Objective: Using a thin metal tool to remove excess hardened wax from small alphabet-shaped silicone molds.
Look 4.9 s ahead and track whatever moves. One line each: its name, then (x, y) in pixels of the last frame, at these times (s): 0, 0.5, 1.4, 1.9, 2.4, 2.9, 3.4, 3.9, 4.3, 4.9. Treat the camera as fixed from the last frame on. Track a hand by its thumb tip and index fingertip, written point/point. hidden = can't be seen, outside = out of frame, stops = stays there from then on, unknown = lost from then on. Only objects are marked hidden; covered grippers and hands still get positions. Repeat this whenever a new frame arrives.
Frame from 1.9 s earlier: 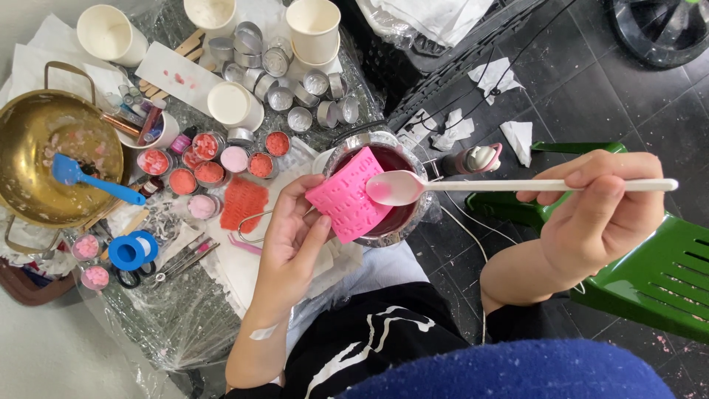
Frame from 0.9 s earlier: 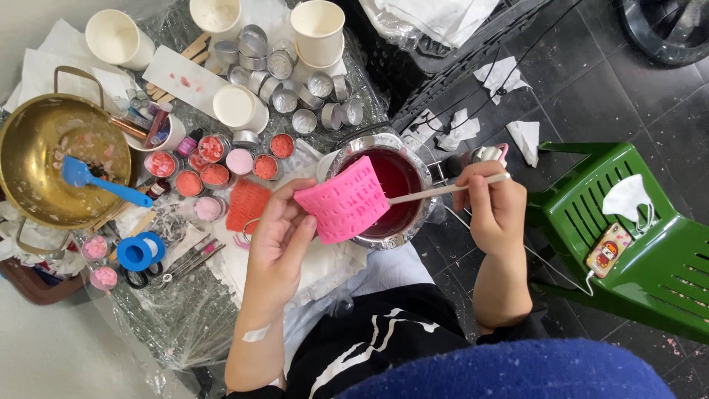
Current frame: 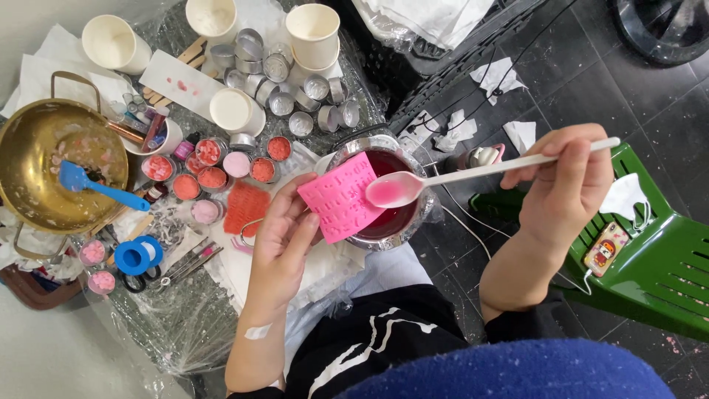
long white plastic spoon: (492, 168) (494, 163) (491, 181) (443, 192) (494, 183) (494, 177) (496, 190) (513, 184) (470, 187) (472, 184)
left hand: (315, 217)/(312, 176) (320, 217)/(316, 178) (316, 220)/(314, 182) (312, 219)/(309, 184) (309, 218)/(304, 181) (308, 218)/(303, 181) (311, 219)/(306, 181) (311, 219)/(306, 183) (307, 219)/(300, 185) (305, 218)/(296, 185)
right hand: (585, 144)/(551, 156) (585, 141)/(552, 151) (563, 160)/(538, 169) (489, 170)/(473, 179) (579, 163)/(547, 175) (590, 161)/(554, 169) (589, 188)/(553, 187) (612, 179)/(575, 178) (530, 180)/(511, 181) (544, 159)/(520, 172)

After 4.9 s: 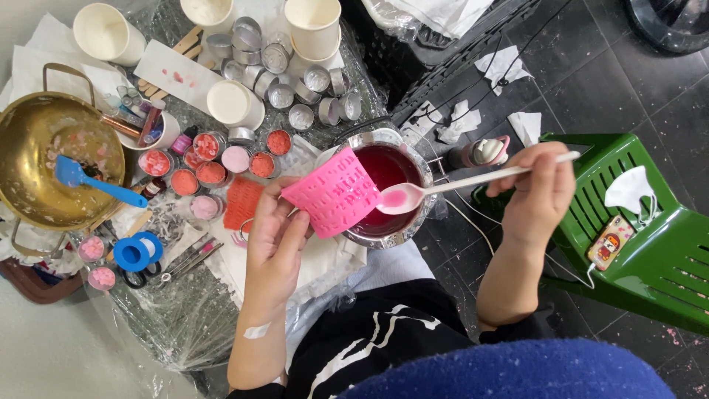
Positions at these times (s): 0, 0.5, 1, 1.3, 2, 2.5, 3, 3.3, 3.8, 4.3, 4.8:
long white plastic spoon: (476, 180) (501, 183) (502, 190) (508, 189) (512, 205) (511, 204) (478, 174) (435, 179) (493, 176) (508, 190) (511, 189)
right hand: (551, 154)/(526, 168) (599, 172)/(562, 175) (601, 188)/(565, 180) (610, 187)/(569, 182) (615, 223)/(584, 203) (612, 224)/(583, 202) (545, 164)/(522, 162) (475, 160)/(461, 166) (579, 157)/(545, 167) (602, 190)/(565, 184) (605, 195)/(569, 183)

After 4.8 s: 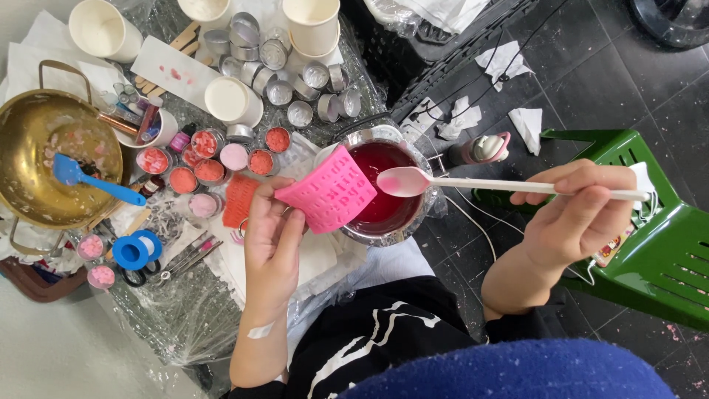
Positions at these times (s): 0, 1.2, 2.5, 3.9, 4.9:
pink silicone alphabet mold: (328, 190) (331, 195) (167, 309) (329, 211) (314, 217)
long white plastic spoon: (511, 186) (458, 175) (412, 155) stops
pink tweezers: (238, 238) (238, 238) (207, 233) (431, 224) (439, 214)
left hand: (300, 212)/(289, 182) (310, 227)/(293, 204) (166, 342)/(140, 329) (306, 240)/(294, 217) (291, 245)/(277, 219)
right hand: (604, 191)/(568, 179) (523, 161)/(503, 164) (241, 227)/(230, 217) (420, 221)/(427, 205) (424, 203)/(438, 192)

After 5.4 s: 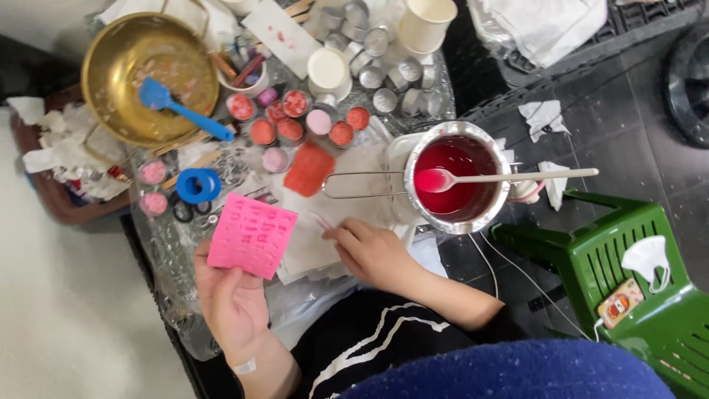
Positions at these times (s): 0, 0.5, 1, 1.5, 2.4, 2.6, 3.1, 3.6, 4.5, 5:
pink silicone alphabet mold: (253, 235) (297, 222) (391, 210) (398, 210) stops
long white plastic spoon: (505, 177) (505, 177) (507, 198) (553, 213) (560, 224) (560, 226) (562, 228) (567, 231) (572, 232) (575, 234)
left hand: (234, 269)/(217, 238) (275, 251)/(265, 224) (367, 232)/(358, 207) (372, 231)/(363, 206) stops
right hand: (339, 252)/(328, 239) (525, 259)/(525, 254) (563, 188)/(538, 187) (636, 212)/(597, 217) (648, 223)/(610, 227) (648, 228)/(611, 229) (650, 232)/(613, 231) (657, 237)/(617, 237) (663, 242)/(623, 238) (668, 244)/(625, 239)

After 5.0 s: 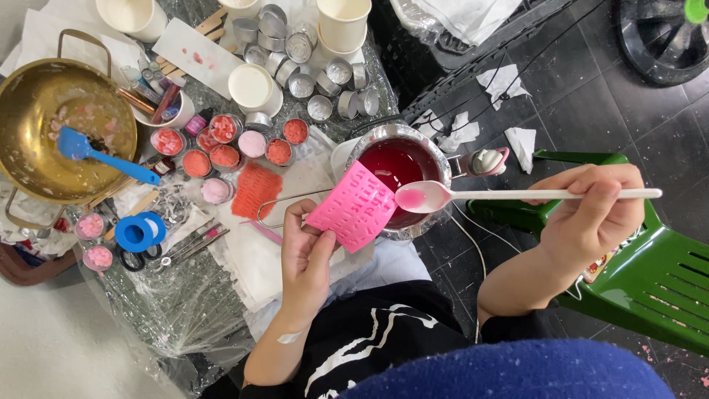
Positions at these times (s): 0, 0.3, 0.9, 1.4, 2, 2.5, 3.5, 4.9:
pink silicone alphabet mold: (352, 206) (352, 205) (353, 206) (354, 206) (355, 207) (355, 212) (359, 221) (359, 215)
long white plastic spoon: (527, 194) (531, 195) (537, 196) (546, 198) (558, 200) (558, 196) (474, 197) (526, 176)
left hand: (331, 231)/(319, 207) (332, 231)/(320, 207) (331, 231)/(319, 206) (332, 232)/(319, 207) (331, 231)/(319, 208) (332, 240)/(320, 222) (330, 229)/(320, 236) (337, 222)/(319, 229)
right hand: (619, 188)/(581, 188) (622, 189)/(586, 189) (631, 188)/(592, 189) (638, 192)/(603, 189) (658, 201)/(621, 189) (648, 187)/(611, 192) (513, 175)/(498, 186) (619, 149)/(576, 173)

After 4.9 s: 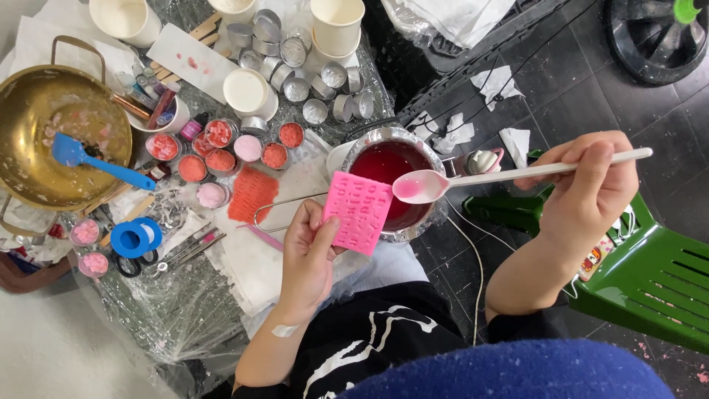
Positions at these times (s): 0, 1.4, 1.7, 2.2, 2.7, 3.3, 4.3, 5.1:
long white plastic spoon: (521, 173) (517, 178) (467, 182) (502, 181) (508, 180) (515, 186) (521, 188) (518, 191)
right hand: (611, 144)/(569, 169) (595, 155)/(561, 172) (510, 159)/(494, 168) (577, 153)/(547, 168) (591, 154)/(555, 173) (599, 161)/(563, 180) (604, 164)/(572, 179) (605, 170)/(570, 181)

